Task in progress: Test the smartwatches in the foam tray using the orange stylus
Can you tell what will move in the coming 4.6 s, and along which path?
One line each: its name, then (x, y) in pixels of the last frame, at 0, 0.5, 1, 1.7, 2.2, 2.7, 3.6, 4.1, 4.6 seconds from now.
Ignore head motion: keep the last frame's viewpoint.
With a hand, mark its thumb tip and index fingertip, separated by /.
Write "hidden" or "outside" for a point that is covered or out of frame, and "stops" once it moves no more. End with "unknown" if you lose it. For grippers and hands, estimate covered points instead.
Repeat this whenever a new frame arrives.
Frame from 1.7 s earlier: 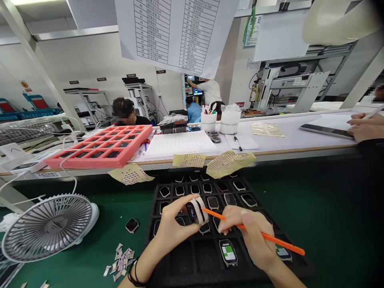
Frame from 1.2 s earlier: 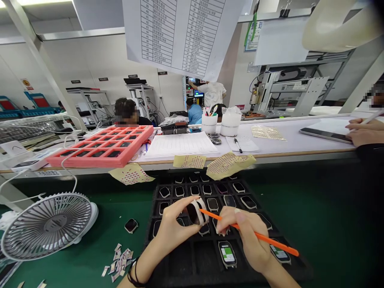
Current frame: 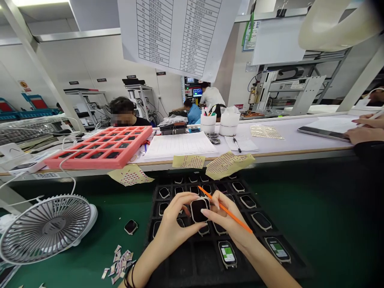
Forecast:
orange stylus: (226, 210) (227, 209) (225, 235) (190, 270) (272, 255) (267, 257) (228, 196) (223, 196) (217, 199)
silver smartwatch: (188, 203) (185, 197) (173, 234) (158, 266) (156, 262) stops
silver smartwatch: (200, 210) (205, 206) (210, 234) (181, 264) (182, 260) (183, 256) stops
silver smartwatch: (227, 254) (227, 254) (227, 254) (227, 254) (227, 254) (231, 254) (182, 190) (182, 194) (185, 198)
silver smartwatch: (256, 256) (256, 256) (256, 256) (256, 256) (256, 256) (255, 257) (209, 199) (205, 199) (198, 199)
left hand: (203, 221)/(200, 200) (191, 205)/(181, 189) (174, 242)/(174, 222) (160, 257)/(166, 251) (205, 266)/(206, 262) (233, 278)/(226, 244) (181, 193)/(185, 186) (186, 204)/(183, 185) (190, 200)/(188, 188)
right hand: (204, 208)/(220, 209) (206, 202)/(223, 209) (206, 228)/(221, 234) (184, 254)/(181, 269) (262, 245)/(256, 248) (251, 240)/(245, 247) (211, 187)/(203, 187) (207, 189)/(200, 190) (200, 204)/(196, 192)

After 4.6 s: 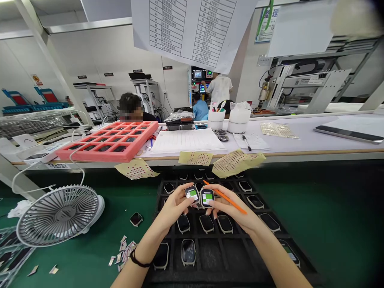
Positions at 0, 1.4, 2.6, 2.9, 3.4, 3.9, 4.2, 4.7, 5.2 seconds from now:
left hand: (197, 197)/(194, 184) (192, 192)/(194, 186) (195, 198)/(192, 184) (189, 191)/(191, 182) (188, 191)/(192, 187) (193, 196)/(194, 185) (195, 198)/(194, 187) (191, 193)/(194, 186) (190, 192)/(195, 191)
right hand: (208, 201)/(203, 189) (209, 196)/(203, 190) (207, 201)/(203, 189) (207, 200)/(204, 189) (210, 194)/(205, 191) (208, 199)/(204, 188) (207, 201)/(204, 190) (208, 196)/(205, 190) (210, 192)/(205, 192)

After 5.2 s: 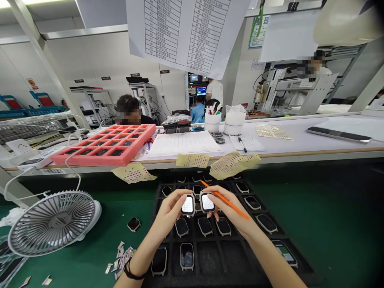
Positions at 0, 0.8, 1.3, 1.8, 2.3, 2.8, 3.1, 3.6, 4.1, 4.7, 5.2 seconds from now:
left hand: (187, 195)/(193, 194) (190, 198)/(193, 190) (192, 199)/(194, 192) (193, 201)/(193, 190) (196, 209)/(192, 189) (197, 207)/(193, 191) (192, 196)/(194, 197) (196, 203)/(195, 192) (197, 205)/(194, 189) (198, 207)/(196, 196) (196, 201)/(197, 198)
right hand: (207, 195)/(203, 194) (205, 198)/(202, 192) (204, 199)/(200, 193) (205, 199)/(201, 191) (206, 197)/(202, 190) (207, 194)/(203, 191) (206, 195)/(205, 195) (205, 199)/(204, 192) (205, 203)/(205, 192) (204, 204)/(204, 193) (207, 199)/(204, 190)

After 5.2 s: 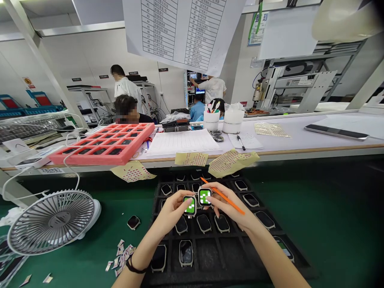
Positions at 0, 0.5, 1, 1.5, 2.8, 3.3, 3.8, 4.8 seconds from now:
orange stylus: (223, 196) (223, 197) (223, 195) (223, 195) (219, 209) (217, 212) (249, 213) (260, 237)
silver smartwatch: (190, 206) (189, 206) (188, 197) (188, 198) (195, 220) (195, 222) (190, 216) (194, 219)
silver smartwatch: (205, 197) (208, 198) (206, 194) (208, 196) (203, 217) (203, 217) (197, 213) (201, 216)
left hand: (194, 199)/(196, 196) (196, 204)/(196, 197) (190, 201)/(190, 184) (191, 198)/(192, 186) (197, 223)/(205, 202) (198, 224)/(207, 204) (196, 223)/(197, 201) (195, 226)/(200, 203)
right hand: (205, 196)/(202, 188) (203, 198)/(204, 191) (206, 199)/(203, 187) (204, 199)/(205, 189) (203, 221)/(193, 204) (201, 229)/(190, 205) (248, 200)/(219, 200) (247, 216)/(224, 238)

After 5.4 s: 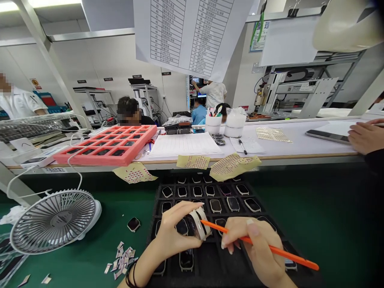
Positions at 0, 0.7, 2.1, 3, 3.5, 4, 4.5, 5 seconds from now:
orange stylus: (259, 244) (262, 247) (221, 211) (229, 212) (249, 256) (298, 248) (309, 247) (276, 234)
silver smartwatch: (197, 225) (197, 225) hidden (185, 196) (208, 260) hidden hidden hidden
silver smartwatch: (205, 222) (205, 222) (200, 209) (209, 207) (236, 253) (243, 262) stops
silver smartwatch: (290, 262) (290, 262) (290, 262) (290, 262) (290, 262) (293, 260) (299, 253) (270, 247)
left hand: (197, 231)/(204, 206) (198, 232)/(206, 207) (203, 218)/(200, 198) (190, 204)/(182, 185) (208, 269)/(210, 246) (237, 274)/(232, 241) (244, 282)/(247, 253) (229, 280)/(234, 257)
right hand: (248, 225)/(224, 249) (250, 226)/(225, 251) (201, 212)/(218, 212) (210, 199)/(223, 209) (235, 241)/(249, 256) (287, 236)/(283, 243) (288, 232)/(277, 235) (259, 230)/(250, 225)

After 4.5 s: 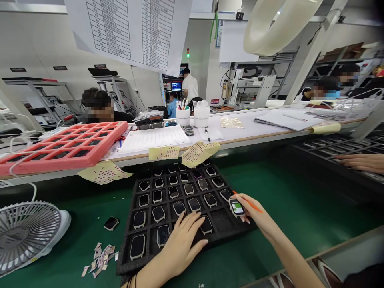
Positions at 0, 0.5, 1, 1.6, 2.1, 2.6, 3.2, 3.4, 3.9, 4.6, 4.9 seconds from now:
orange stylus: (247, 202) (225, 198) (210, 196) (201, 194) (206, 195) (201, 194) (203, 195) (204, 194) stops
silver smartwatch: (236, 206) (213, 205) (194, 203) (183, 201) (186, 201) (184, 200) (187, 202) (189, 202) (187, 200) (191, 201) (190, 201)
left hand: (205, 240)/(208, 219) (194, 242)/(198, 224) (174, 225)/(179, 212) (142, 204)/(145, 194) (116, 223)/(110, 216) unknown
right hand: (235, 196)/(230, 200) (213, 198)/(209, 197) (198, 197)/(193, 193) (189, 208)/(184, 193) (192, 211)/(188, 191) (189, 197)/(186, 191) (191, 199)/(187, 192) (192, 196)/(188, 192) (191, 201)/(188, 192) (192, 198)/(189, 192) (194, 193)/(189, 193)

